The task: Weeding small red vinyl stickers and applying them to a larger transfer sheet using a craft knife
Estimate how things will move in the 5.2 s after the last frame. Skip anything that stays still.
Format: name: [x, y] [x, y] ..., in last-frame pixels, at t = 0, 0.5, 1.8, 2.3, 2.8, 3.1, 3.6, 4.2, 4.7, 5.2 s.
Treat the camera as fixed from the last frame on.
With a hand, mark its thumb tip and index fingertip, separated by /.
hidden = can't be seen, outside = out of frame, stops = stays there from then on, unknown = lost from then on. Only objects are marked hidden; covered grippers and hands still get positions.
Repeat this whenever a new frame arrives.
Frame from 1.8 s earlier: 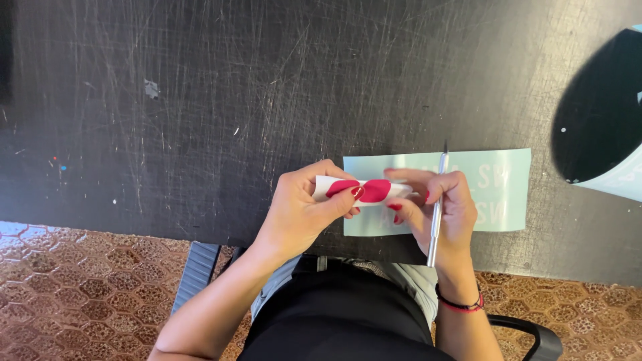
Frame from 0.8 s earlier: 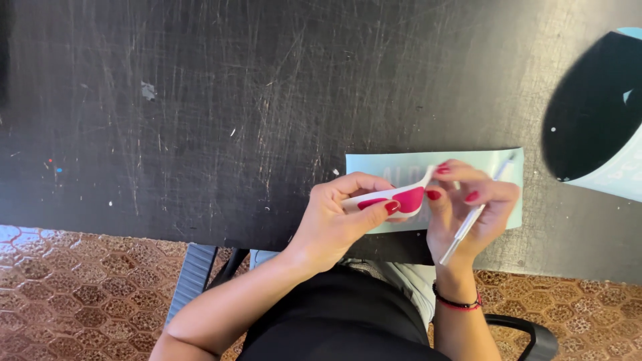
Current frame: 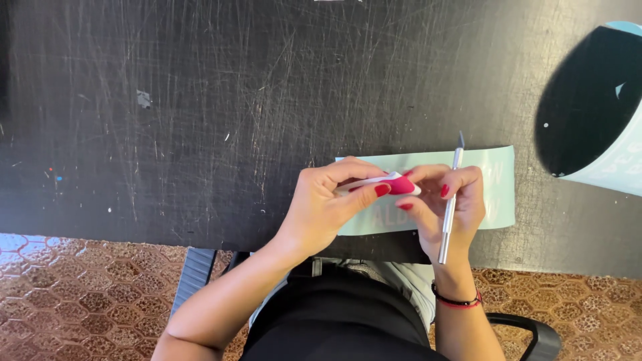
silver craft knife: [451, 199] [451, 200] [452, 202] [448, 198] [446, 198] [447, 199] [447, 201] [470, 197] [437, 199] [475, 227]
white backing paper: [376, 183] [392, 184] [387, 188] [390, 181] [382, 191] [385, 193] [377, 175] [327, 166] [283, 167] [308, 172]
red rounded-square vinyl sticker: [401, 186] [398, 188] [405, 174] [403, 173] [400, 176] [403, 172] [406, 167] [352, 152] [299, 161] [299, 181]
red rounded-square vinyl sticker: hidden hidden [383, 197] [381, 190] [376, 197] [379, 195] [375, 179] [321, 168] [274, 169] [302, 171]
left hand: [388, 189]/[392, 178] [383, 188]/[392, 180] [394, 183]/[396, 178] [386, 177]/[395, 173] [385, 175]/[387, 173] [389, 173]/[383, 176] [387, 173]/[389, 165] [340, 165]/[346, 163] [288, 162]/[291, 155] [285, 196]/[286, 181]
right hand: [400, 194]/[445, 191] [401, 191]/[443, 194] [411, 175]/[441, 199] [398, 181]/[437, 192] [400, 182]/[438, 195] [400, 179]/[436, 195] [405, 176]/[433, 198] [472, 164]/[457, 186] [448, 176]/[437, 193] [455, 173]/[459, 205]

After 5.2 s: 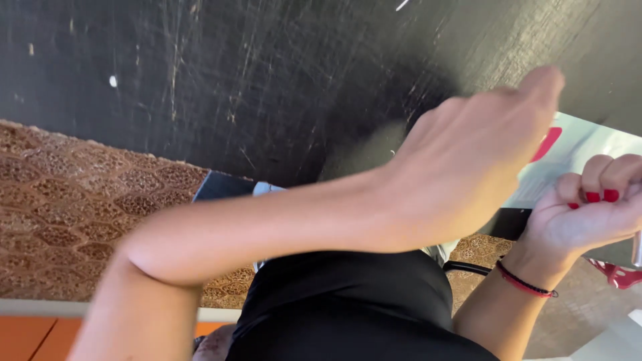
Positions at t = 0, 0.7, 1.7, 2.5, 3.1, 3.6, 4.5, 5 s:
silver craft knife: [638, 236] outside outside outside outside outside [558, 211] [561, 214]
white backing paper: [552, 131] [554, 146] [558, 143] [579, 145] [581, 142] [580, 142] [571, 143] [566, 141]
red rounded-square vinyl sticker: [547, 143] [571, 149] [582, 147] [605, 147] [605, 146] [603, 145] [599, 146] [606, 148]
red rounded-square vinyl sticker: [541, 125] [550, 135] [549, 139] [577, 139] [579, 135] [577, 135] [565, 138] [569, 142]
left hand: [473, 149]/[519, 136] [532, 136]/[534, 136] [539, 139]/[538, 143] [571, 141]/[565, 141] [570, 138]/[566, 139] [568, 139]/[566, 138] [572, 139]/[558, 135] [571, 134]/[562, 127]
right hand: outside/[617, 203] outside [596, 161]/outside [603, 167]/outside [613, 178]/outside [607, 188]/outside [561, 192]/[555, 213] [565, 197]/[557, 219]

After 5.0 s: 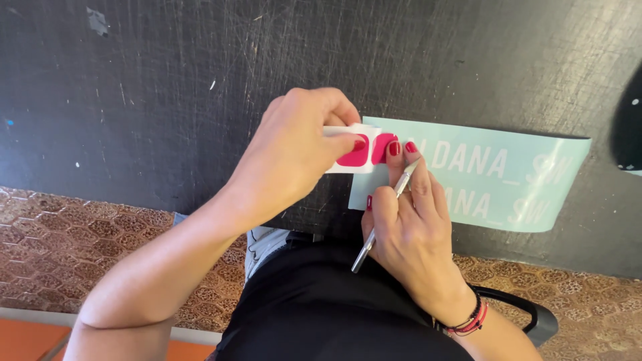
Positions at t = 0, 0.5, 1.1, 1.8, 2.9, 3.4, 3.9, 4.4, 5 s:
silver craft knife: [388, 213] [396, 215] [470, 223] [396, 234] [394, 231] [396, 230] stops
white backing paper: [351, 148] [303, 137] [259, 108] stops
red rounded-square vinyl sticker: [352, 149] [307, 139] [257, 108] stops
left hand: [359, 141]/[358, 136] [306, 128]/[311, 120] [375, 211]/[362, 194] [372, 190]/[367, 171] [371, 194]/[377, 145] [372, 195]/[375, 145] [369, 192]/[373, 149] [372, 194]/[375, 146] [380, 190]/[382, 156]
right hand: [385, 196]/[390, 217] [388, 207]/[390, 209] [482, 223]/[445, 194] [389, 210]/[393, 216] [388, 207]/[394, 215] [393, 207]/[397, 213] [385, 202]/[395, 208] [394, 206]/[392, 208] [389, 217]/[394, 208]

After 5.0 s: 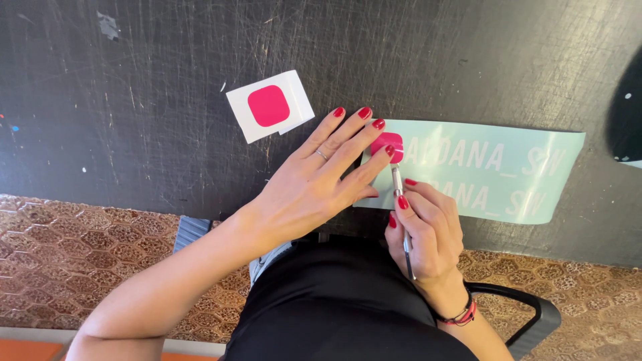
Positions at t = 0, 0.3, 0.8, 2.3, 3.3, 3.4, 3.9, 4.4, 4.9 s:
silver craft knife: [403, 219] [406, 220] [405, 218] [409, 217] [454, 205] [452, 205] [453, 208] [454, 235] [447, 238]
white backing paper: [270, 106] [270, 106] [270, 106] [270, 106] [270, 106] [270, 106] [270, 106] [371, 224] [379, 239]
red rounded-square vinyl sticker: [387, 147] [388, 149] [387, 147] [384, 148] [413, 137] stops
red rounded-square vinyl sticker: [268, 105] [268, 105] [268, 105] [268, 105] [268, 105] [268, 105] [268, 105] [375, 225] [385, 238]
left hand: [386, 185]/[388, 151] [386, 184]/[399, 156] [380, 184]/[368, 125] [375, 181]/[388, 142] [373, 172]/[387, 144] [386, 176]/[398, 140] [294, 145]/[253, 118] [356, 220]/[349, 219] [368, 235]/[350, 263]
right hand: [396, 211]/[401, 202] [398, 217]/[404, 204] [400, 209]/[404, 201] [407, 205]/[403, 201] [449, 198]/[453, 176] [448, 199]/[453, 176] [451, 202]/[458, 180] [404, 233]/[425, 201] [399, 243]/[430, 207]

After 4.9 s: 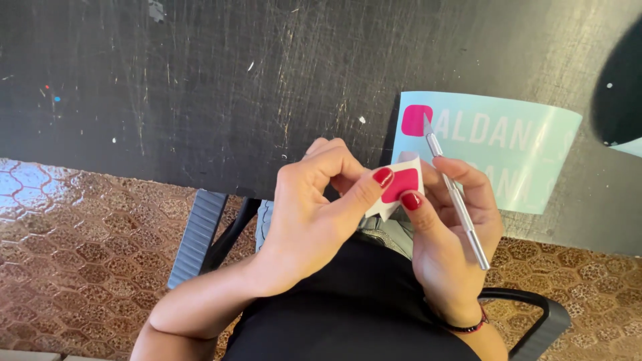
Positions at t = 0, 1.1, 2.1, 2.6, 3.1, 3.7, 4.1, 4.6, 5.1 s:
silver craft knife: [455, 193] [454, 193] [472, 193] [486, 178] [473, 186] [557, 160] [479, 152] [495, 153] [476, 148]
light blue lettered transfer sheet: [485, 150] [485, 150] [485, 150] [485, 150] [485, 150] [485, 150] [477, 150] [479, 143] [473, 139]
white backing paper: [393, 189] [409, 182] [424, 179] [429, 180] [410, 201] [391, 170] [362, 162] [392, 165] [404, 153]
red rounded-square vinyl sticker: [399, 186] [409, 186] [431, 179] [443, 176] [432, 173] [410, 151] [381, 151] [419, 143] [431, 143]
left hand: [385, 176]/[368, 205] [393, 181]/[398, 176] [425, 187]/[431, 164] [424, 171]/[440, 160] [425, 173]/[422, 176] [401, 140]/[400, 149] [384, 132]/[388, 136] [427, 129]/[414, 148] [429, 144]/[437, 143]
right hand: [411, 198]/[439, 168] [408, 195]/[438, 195] [439, 186]/[434, 179] [444, 179]/[444, 160] [443, 175]/[437, 176] [486, 165]/[527, 138] [447, 161]/[457, 154] [455, 151]/[477, 147] [438, 151]/[467, 151]

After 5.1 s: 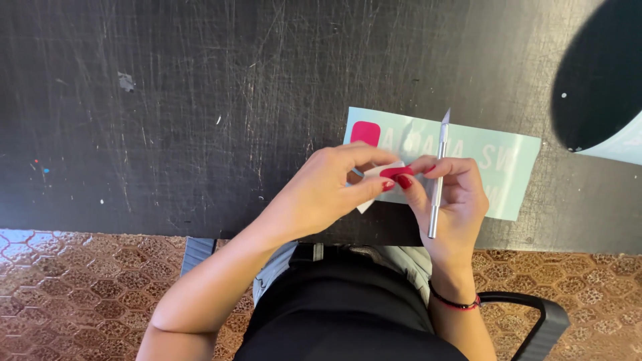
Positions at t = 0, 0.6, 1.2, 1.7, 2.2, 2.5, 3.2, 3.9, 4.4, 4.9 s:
silver craft knife: [439, 174] [444, 176] [441, 177] [445, 179] [444, 178] [442, 179] [447, 174] [450, 167] stops
white backing paper: [373, 185] [374, 194] [375, 197] [380, 195] [380, 201] [381, 201] [328, 177] [342, 183] stops
red rounded-square vinyl sticker: [396, 173] [402, 167] [401, 170] [412, 159] [402, 159] [397, 159] [343, 179] [358, 180] stops
left hand: [392, 177]/[402, 172] [391, 170]/[392, 164] [392, 168]/[393, 167] [397, 160]/[390, 165] [387, 165]/[386, 169] [388, 165]/[383, 173] [333, 152]/[349, 157] [348, 165]/[345, 167] [347, 167]/[343, 170] [346, 169]/[341, 174]
right hand: [405, 179]/[432, 177] [400, 173]/[437, 178] [401, 174]/[436, 183] [414, 167]/[440, 186] [415, 168]/[439, 183] [409, 170]/[437, 181] [434, 173]/[441, 173] [435, 173]/[434, 164] [431, 173]/[432, 163] [428, 174]/[430, 165]

